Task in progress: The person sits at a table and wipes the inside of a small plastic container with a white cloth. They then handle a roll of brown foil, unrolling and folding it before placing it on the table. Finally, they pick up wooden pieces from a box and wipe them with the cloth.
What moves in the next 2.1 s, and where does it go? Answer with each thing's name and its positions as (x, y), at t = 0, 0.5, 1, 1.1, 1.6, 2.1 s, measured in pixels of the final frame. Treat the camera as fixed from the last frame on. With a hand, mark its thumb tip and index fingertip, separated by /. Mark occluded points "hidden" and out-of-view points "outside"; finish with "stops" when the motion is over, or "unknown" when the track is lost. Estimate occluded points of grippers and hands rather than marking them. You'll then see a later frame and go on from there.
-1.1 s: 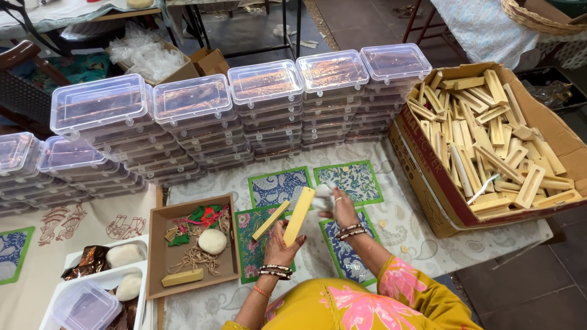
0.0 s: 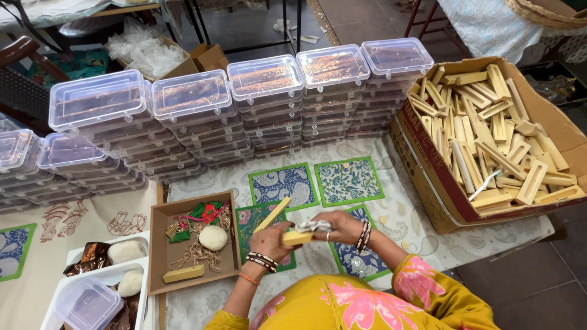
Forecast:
white cloth: (314, 226) (330, 221) (342, 219) (364, 205) (477, 189) hidden
rectangular wooden piece: (297, 238) (271, 206) (273, 216) stops
left hand: (302, 245)/(292, 231) (271, 219)/(261, 213) (276, 233)/(262, 226) (278, 236)/(264, 229) stops
right hand: (316, 238)/(312, 227) (336, 229)/(333, 215) (354, 225)/(346, 215) (370, 210)/(368, 199) (473, 194)/(498, 190) (464, 186)/(473, 188)

